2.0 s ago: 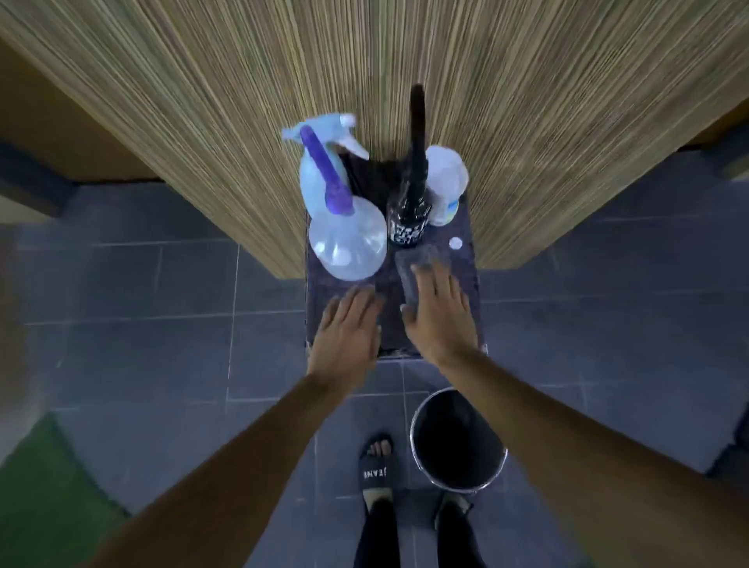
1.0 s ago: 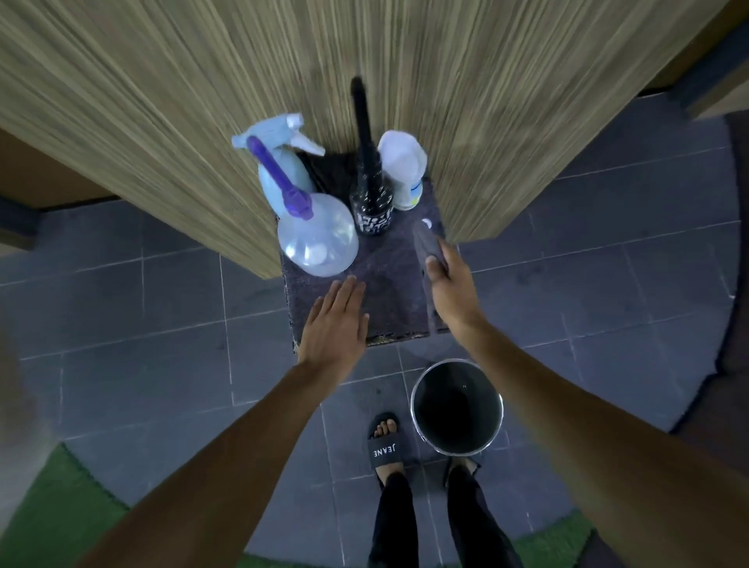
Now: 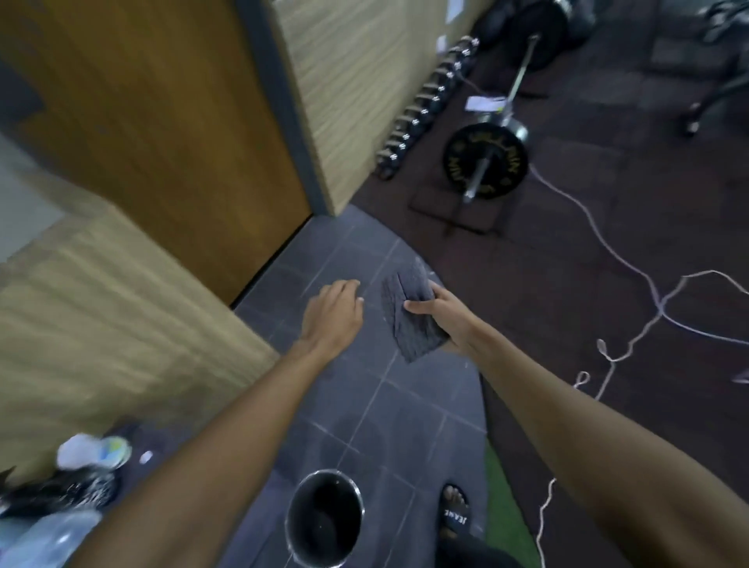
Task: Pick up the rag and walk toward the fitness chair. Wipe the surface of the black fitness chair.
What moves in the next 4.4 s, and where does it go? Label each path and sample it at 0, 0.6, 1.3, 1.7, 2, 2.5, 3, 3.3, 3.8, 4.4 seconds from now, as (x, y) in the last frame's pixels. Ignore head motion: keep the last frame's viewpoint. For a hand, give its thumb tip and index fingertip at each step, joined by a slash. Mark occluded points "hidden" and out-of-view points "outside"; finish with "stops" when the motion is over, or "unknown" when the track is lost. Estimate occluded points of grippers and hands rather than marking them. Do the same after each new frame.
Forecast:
gray rag: (413, 312) (693, 264) outside outside outside outside outside outside outside outside
left hand: (359, 295)/(354, 278) (653, 225)/(651, 214) outside outside outside outside outside outside outside outside
right hand: (404, 304)/(400, 287) (690, 260)/(697, 248) outside outside outside outside outside outside outside outside

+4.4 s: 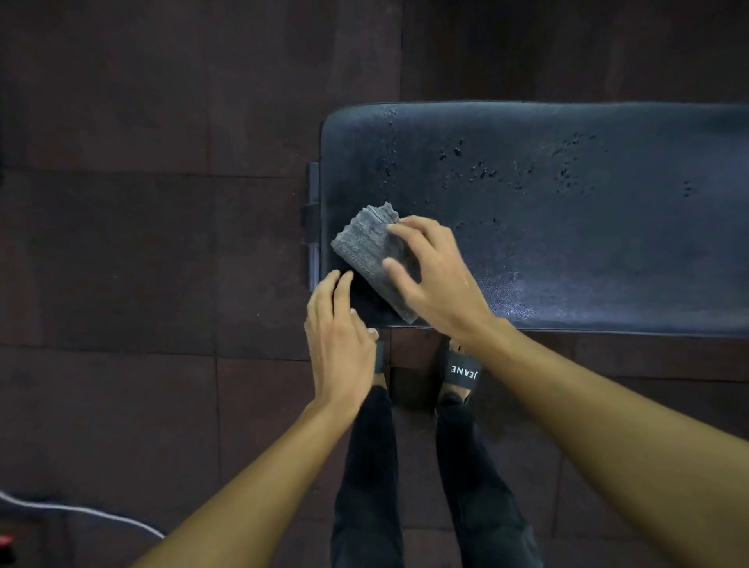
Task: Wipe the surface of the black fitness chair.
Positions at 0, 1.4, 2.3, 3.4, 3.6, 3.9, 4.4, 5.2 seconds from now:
gray rag: (377, 258) (353, 204) (432, 151) (419, 228) (431, 173) (503, 231) (460, 228) (501, 194)
left hand: (348, 310)/(346, 273) (370, 181)/(332, 150) (462, 156)/(439, 113) (439, 213)/(419, 170) (457, 154)/(432, 113) (523, 235)/(509, 192) (486, 211)/(459, 173) (526, 177)/(504, 135)
right hand: (389, 262)/(396, 230) (466, 227)/(471, 196) (536, 185)/(559, 146) (544, 177)/(570, 133) (546, 175)/(567, 133) (569, 180)/(573, 136) (611, 259)/(631, 218) (609, 258)/(633, 216)

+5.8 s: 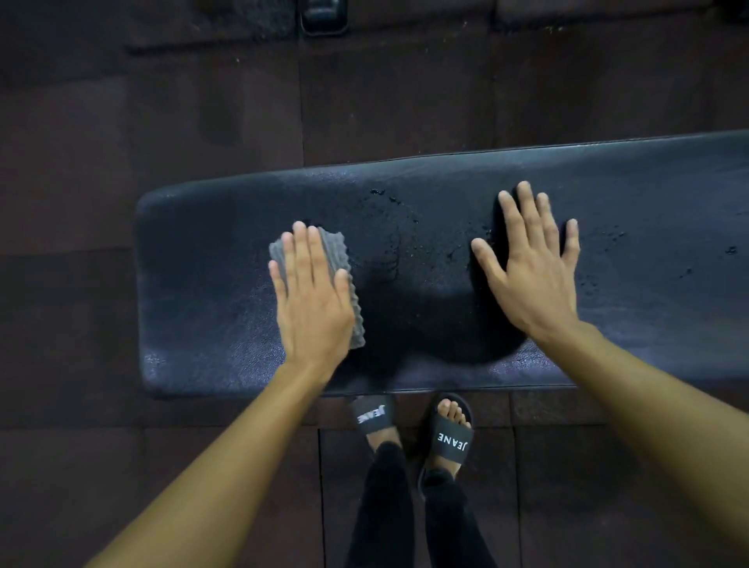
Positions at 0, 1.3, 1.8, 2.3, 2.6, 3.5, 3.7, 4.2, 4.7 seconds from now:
gray rag: (318, 290) (385, 214) (465, 315) (491, 266) (463, 336) (527, 281) (521, 274) (607, 184) (603, 220)
left hand: (333, 271)/(304, 233) (418, 188)/(386, 151) (488, 301)/(466, 256) (523, 255)/(492, 213) (485, 321)/(458, 277) (439, 283)/(418, 246) (437, 282)/(415, 244) (524, 259)/(498, 219) (518, 258)/(495, 219)
right hand: (484, 239)/(510, 194) (554, 220)/(561, 181) (570, 224)/(589, 178) (571, 222)/(586, 176) (573, 222)/(585, 175) (498, 285)/(510, 237) (491, 278)/(502, 231) (584, 185)/(590, 138) (581, 222)/(576, 180)

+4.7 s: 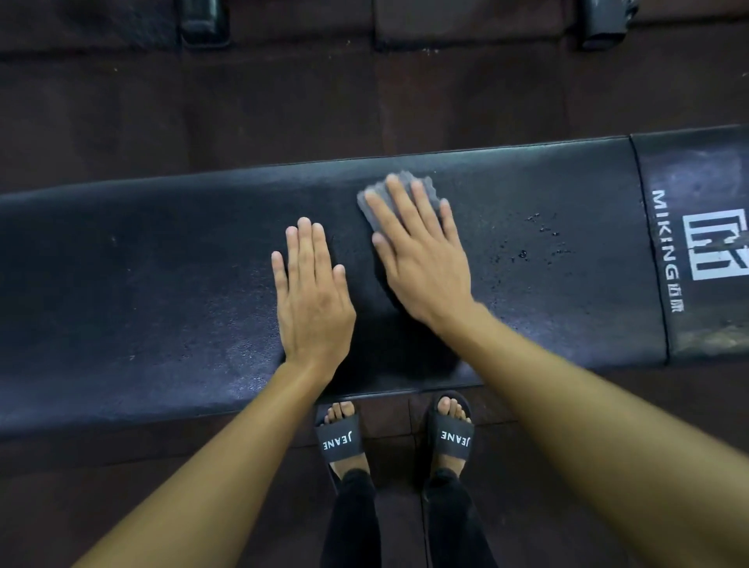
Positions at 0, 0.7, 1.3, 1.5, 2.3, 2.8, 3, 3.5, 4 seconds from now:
gray rag: (408, 227) (446, 321) (560, 310) (527, 307) (603, 250) (579, 176) (630, 164) (666, 168) outside
left hand: (330, 266)/(307, 229) (335, 268)/(320, 227) (452, 223)/(439, 183) (451, 222)/(435, 182) (507, 228)/(491, 188) (502, 225)/(488, 185) (505, 227)/(492, 186) (597, 200)/(583, 160) (599, 204)/(583, 162)
right hand: (387, 230)/(382, 189) (415, 331)/(409, 289) (534, 313)/(541, 272) (497, 312)/(499, 270) (578, 264)/(585, 222) (583, 192)/(557, 155) (641, 180)/(603, 140) (648, 179)/(637, 143) outside

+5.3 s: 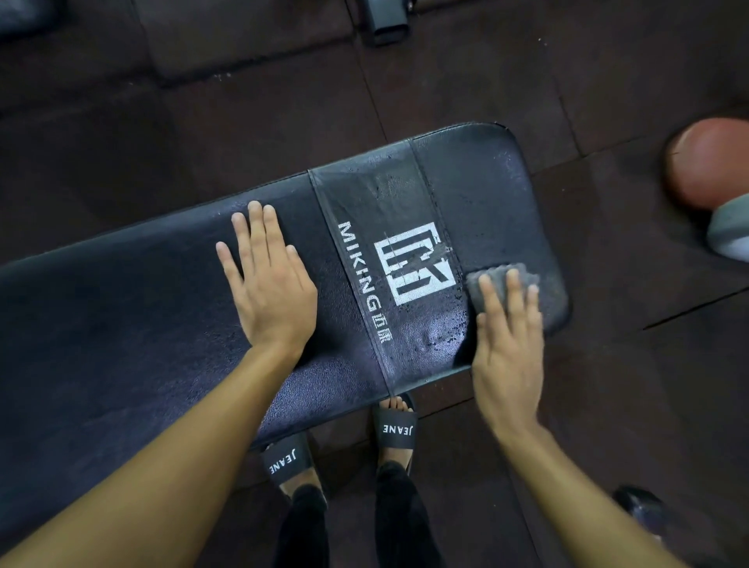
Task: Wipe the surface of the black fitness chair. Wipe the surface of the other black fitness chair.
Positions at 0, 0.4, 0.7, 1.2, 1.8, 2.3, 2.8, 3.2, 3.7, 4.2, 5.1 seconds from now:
gray rag: (504, 310) (489, 258) (381, 337) (348, 311) (234, 343) hidden hidden hidden hidden hidden hidden
left hand: (282, 249)/(255, 211) (273, 270)/(253, 230) (239, 335)/(217, 296) (240, 337)/(216, 298) (54, 351)/(57, 298) unknown
right hand: (487, 314)/(490, 277) (472, 260)/(473, 219) (351, 345)/(339, 305) (328, 325)/(322, 285) (197, 294)/(216, 268) unknown

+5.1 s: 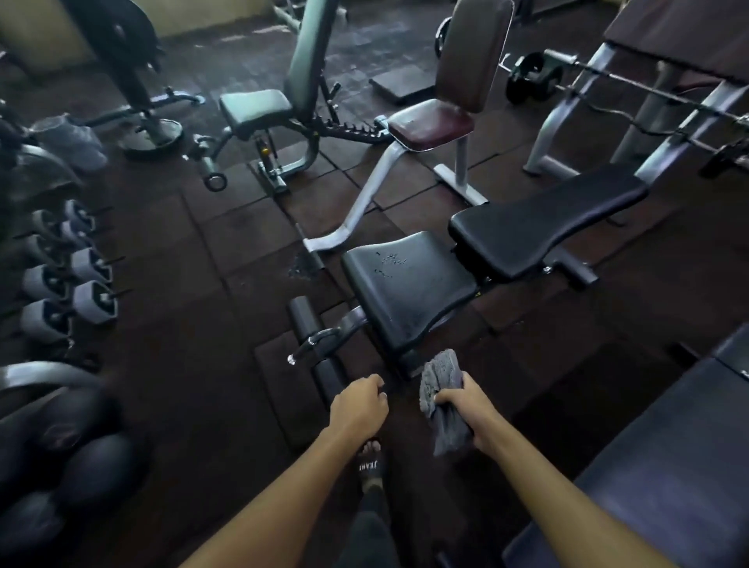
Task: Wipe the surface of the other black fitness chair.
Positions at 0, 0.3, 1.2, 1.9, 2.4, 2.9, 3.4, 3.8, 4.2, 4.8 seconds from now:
gray rag: (444, 401) (426, 328) (395, 298) (400, 302) (391, 318) (375, 291) (360, 263) (361, 256) (388, 271) (402, 269)
left hand: (382, 384)/(383, 375) (387, 323)/(388, 320) (381, 313)/(376, 302) (406, 300)/(386, 295) (399, 316)/(384, 305) (382, 290)/(369, 280) (363, 257)/(355, 249) (368, 251)/(360, 243) (395, 274)/(389, 262) (412, 273)/(404, 261)
right hand: (436, 398)/(435, 378) (423, 329)/(420, 318) (399, 310)/(393, 292) (413, 283)/(409, 274) (413, 284)/(409, 275) (402, 264)/(400, 262) (397, 258)/(396, 249) (411, 255)/(412, 245) (411, 255)/(411, 244) (418, 248)/(415, 243)

